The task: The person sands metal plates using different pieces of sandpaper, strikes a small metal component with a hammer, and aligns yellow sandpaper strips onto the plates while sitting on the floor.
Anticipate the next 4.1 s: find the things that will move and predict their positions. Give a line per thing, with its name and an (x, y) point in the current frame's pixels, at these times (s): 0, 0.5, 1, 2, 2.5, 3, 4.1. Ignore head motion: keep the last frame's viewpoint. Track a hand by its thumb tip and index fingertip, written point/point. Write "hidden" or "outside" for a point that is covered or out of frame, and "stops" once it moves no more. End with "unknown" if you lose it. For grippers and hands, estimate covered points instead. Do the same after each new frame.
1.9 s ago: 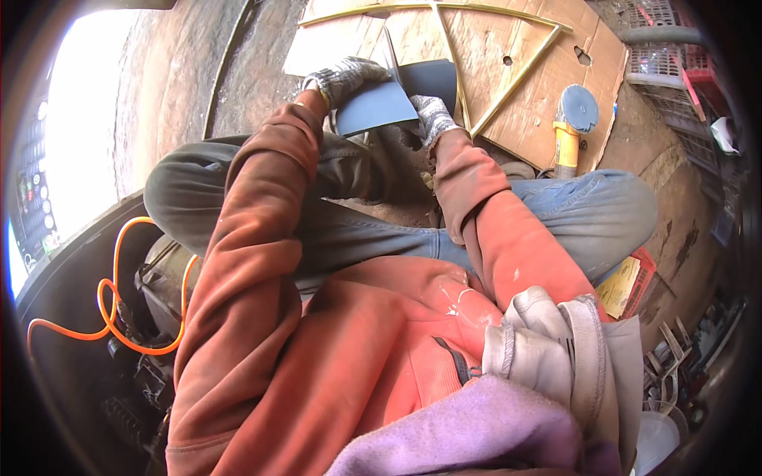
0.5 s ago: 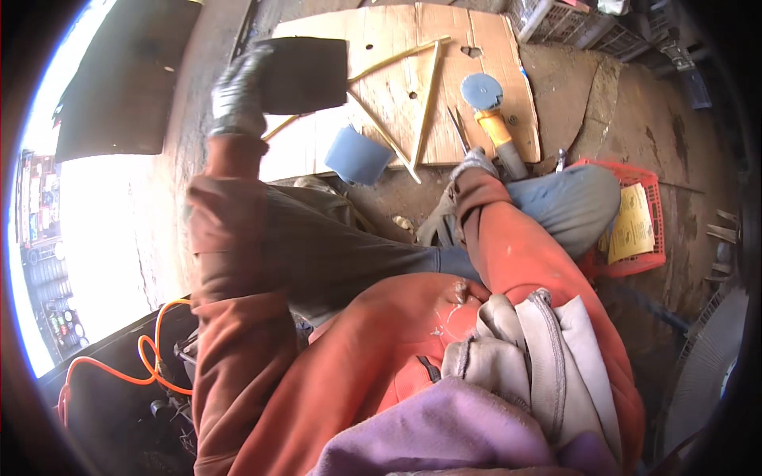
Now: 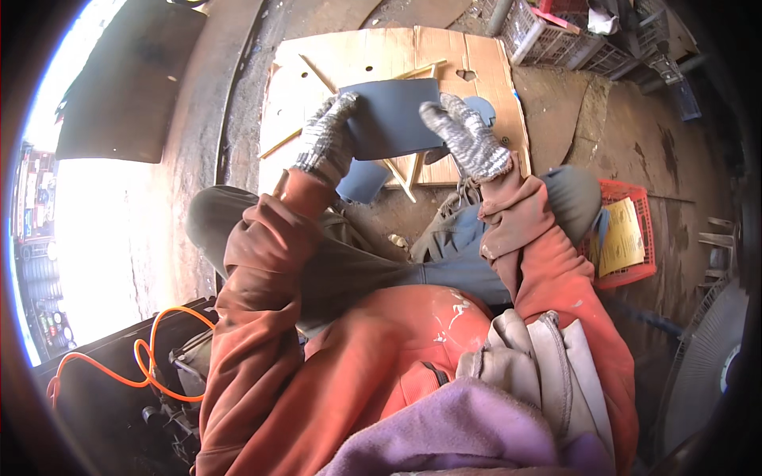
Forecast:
blue sandpaper sheets with yellow backing: (391, 118) (390, 146) (398, 157) (398, 153) (374, 142) (389, 135) (429, 112)
left hand: (354, 101)/(357, 96) (364, 127)/(361, 113) (395, 155)/(391, 151) (388, 148)/(380, 137) (378, 137)/(372, 128) (363, 122)/(370, 120) (305, 150)/(308, 165)
right hand: (424, 111)/(421, 104) (408, 135)/(429, 93) (408, 145)/(423, 128) (413, 126)/(435, 102) (389, 149)/(385, 118) (417, 126)/(421, 101) (468, 74)/(470, 55)

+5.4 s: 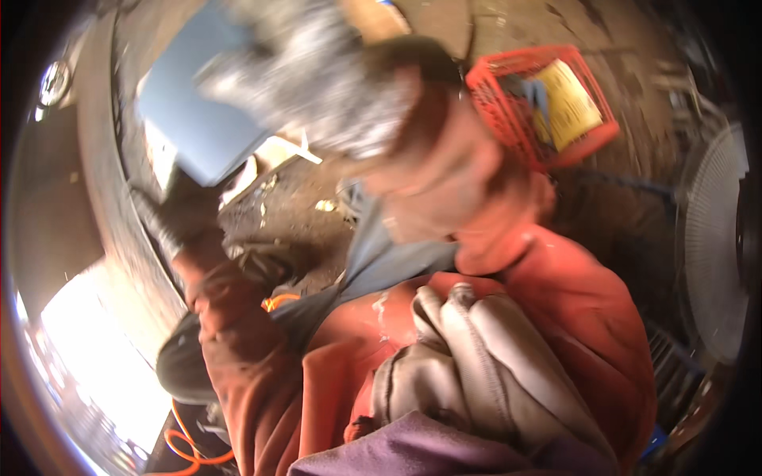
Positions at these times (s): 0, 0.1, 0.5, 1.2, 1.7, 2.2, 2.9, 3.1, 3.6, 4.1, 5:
blue sandpaper sheets with yellow backing: (200, 105) (154, 128) (49, 236) (88, 216) (255, 13) outside outside (421, 21) (426, 14) (429, 22) (423, 18)
metal hole punch: hidden hidden hidden hidden (521, 83) outside (455, 44) (451, 51) (458, 25) (455, 14) (453, 17)
left hand: (136, 190)/(184, 146) (119, 186)/(155, 146) (89, 224)/(85, 213) (84, 236)/(81, 218) (205, 44)/(216, 27) outside (431, 13)/(424, 12) (412, 36)/(401, 33) (416, 27)/(408, 20) (424, 36)/(412, 29) (411, 29)/(416, 14)
right hand: (236, 50)/(226, 17) (200, 116)/(199, 83) (421, 29)/(432, 20) (449, 126)/(449, 115) (527, 74)/(517, 71) outside (456, 57)/(454, 55) (437, 62)/(438, 58) (445, 31)/(445, 29) (439, 17)/(446, 14) (437, 19)/(444, 15)

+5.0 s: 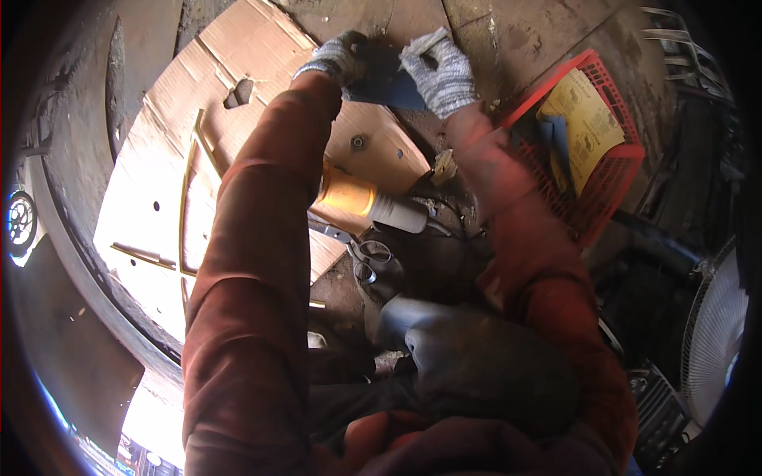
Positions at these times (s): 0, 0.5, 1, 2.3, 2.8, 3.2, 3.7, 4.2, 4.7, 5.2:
blue sandpaper sheets with yellow backing: (383, 76) (386, 78) (383, 83) (388, 83) (384, 86) (407, 90) stops
metal hole punch: (424, 46) (424, 40) (403, 53) (395, 57) (392, 62) (388, 56) (399, 56) (396, 37) (408, 45) (409, 48)
metal ball-peen hammer: (472, 182) (472, 182) (472, 182) (472, 182) (472, 182) (472, 182) (462, 150) (498, 97) (519, 14) hidden
left hand: (365, 69)/(365, 40) (364, 68)/(364, 39) (366, 58)/(369, 30) (418, 17)/(393, 19) (422, 26)/(399, 18) (410, 31)/(388, 28) (421, 32)/(404, 28) (409, 49)/(395, 44) (420, 58)/(399, 52) (420, 60)/(398, 54)
right hand: (401, 55)/(410, 47) (403, 49)/(409, 42) (388, 62)/(396, 51) (418, 105)/(408, 51) (417, 103)/(401, 61) (412, 89)/(399, 58) (458, 172)/(473, 154) (479, 124)/(490, 108) (507, 49)/(502, 46) (574, 91)/(557, 74)

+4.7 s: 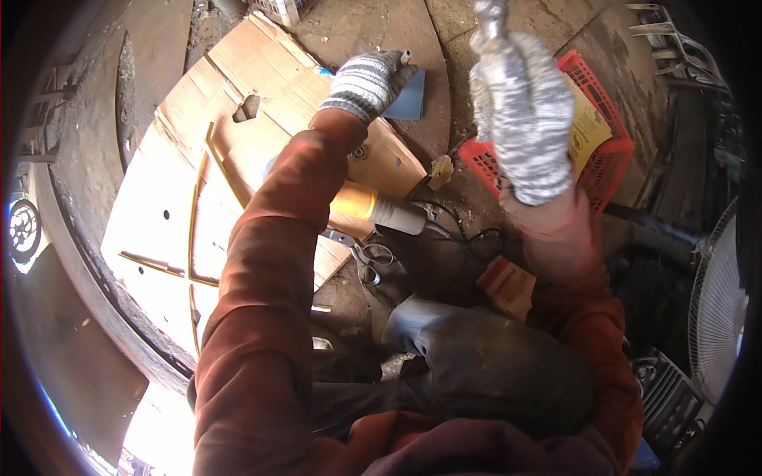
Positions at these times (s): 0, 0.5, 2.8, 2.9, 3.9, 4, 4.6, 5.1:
blue sandpaper sheets with yellow backing: (406, 98) (406, 98) (406, 98) (406, 98) (406, 98) (389, 90) (399, 89) (406, 90)
metal hole punch: (405, 59) (407, 62) (425, 52) (416, 55) (416, 69) (411, 83) (423, 84) (426, 106)
metal ball-peen hammer: (492, 24) hidden (668, 98) (622, 100) (439, 170) stops
left hand: (416, 71)/(397, 66) (417, 73)/(396, 69) (408, 69)/(391, 63) (423, 66)/(406, 59) (401, 74)/(397, 57) (373, 69)/(357, 49) (379, 87)/(365, 79) (390, 90)/(387, 87)
right hand: (487, 55)/(483, 53) (550, 87)/(534, 73) (531, 67)/(507, 63) (516, 71)/(500, 73) (412, 66)/(422, 56) (423, 77)/(431, 71) (430, 84)/(440, 76) (444, 124)/(442, 112)

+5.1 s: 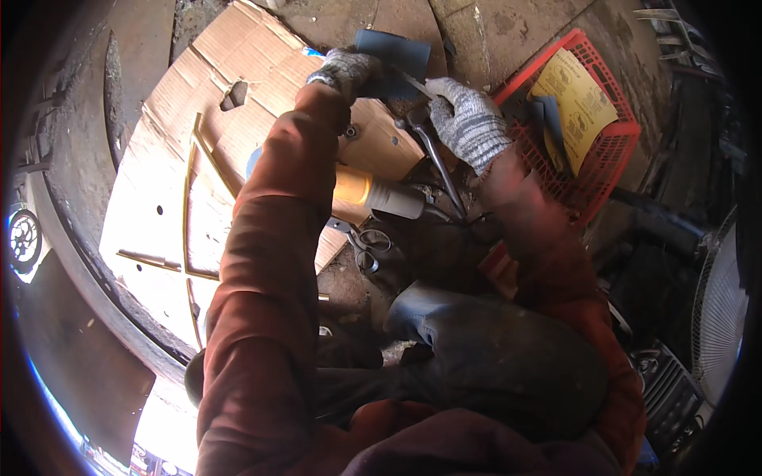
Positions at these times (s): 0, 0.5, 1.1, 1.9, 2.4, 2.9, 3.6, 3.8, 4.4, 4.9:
blue sandpaper sheets with yellow backing: (391, 67) (374, 72) (573, 223) hidden hidden (520, 364) hidden hidden hidden hidden
metal hole punch: (414, 83) (397, 88) hidden hidden hidden hidden (445, 227) (438, 228) (461, 253) (463, 260)
left hand: (376, 68)/(373, 65) (371, 79)/(363, 70) (410, 100)/(424, 69) (534, 376)/(594, 414) (482, 284)/(544, 291) (440, 294)/(456, 272) (377, 310)/(381, 269) (363, 348)/(370, 306) (222, 323)/(217, 280) (186, 287)/(180, 240)
right hand: (435, 102)/(432, 88) (413, 101)/(408, 90) (455, 143)/(457, 125) (551, 219)/(552, 166) (548, 190)/(478, 128) (470, 228)/(438, 199) (450, 261)/(439, 223) (436, 268)/(424, 229) (439, 275)/(437, 255) (441, 278)/(440, 262)

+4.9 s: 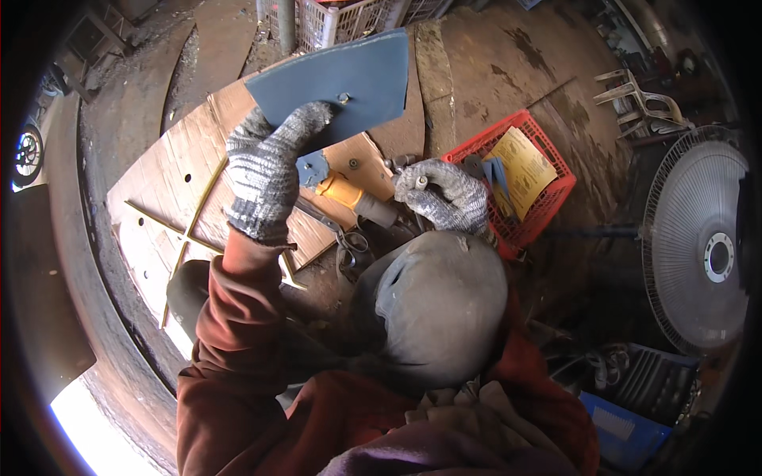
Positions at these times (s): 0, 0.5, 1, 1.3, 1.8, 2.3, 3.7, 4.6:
blue sandpaper sheets with yellow backing: (336, 92) (336, 94) (342, 98) (340, 100) (344, 101) (358, 114) (424, 159) hidden
metal hole punch: (420, 183) (419, 186) (419, 188) (422, 188) (422, 188) (418, 164) (491, 167) hidden
left hand: (313, 113)/(317, 102) (314, 117)/(319, 103) (322, 119)/(327, 107) (322, 123)/(324, 109) (325, 122)/(329, 111) (338, 131)/(344, 117) (352, 180)/(359, 133) (164, 238)/(170, 220)
right hand: (408, 198)/(408, 181) (407, 199)/(407, 181) (407, 200)/(406, 179) (415, 193)/(420, 173) (416, 192)/(422, 173) (412, 188)/(408, 167) (423, 203)/(430, 173) (404, 244)/(395, 217)

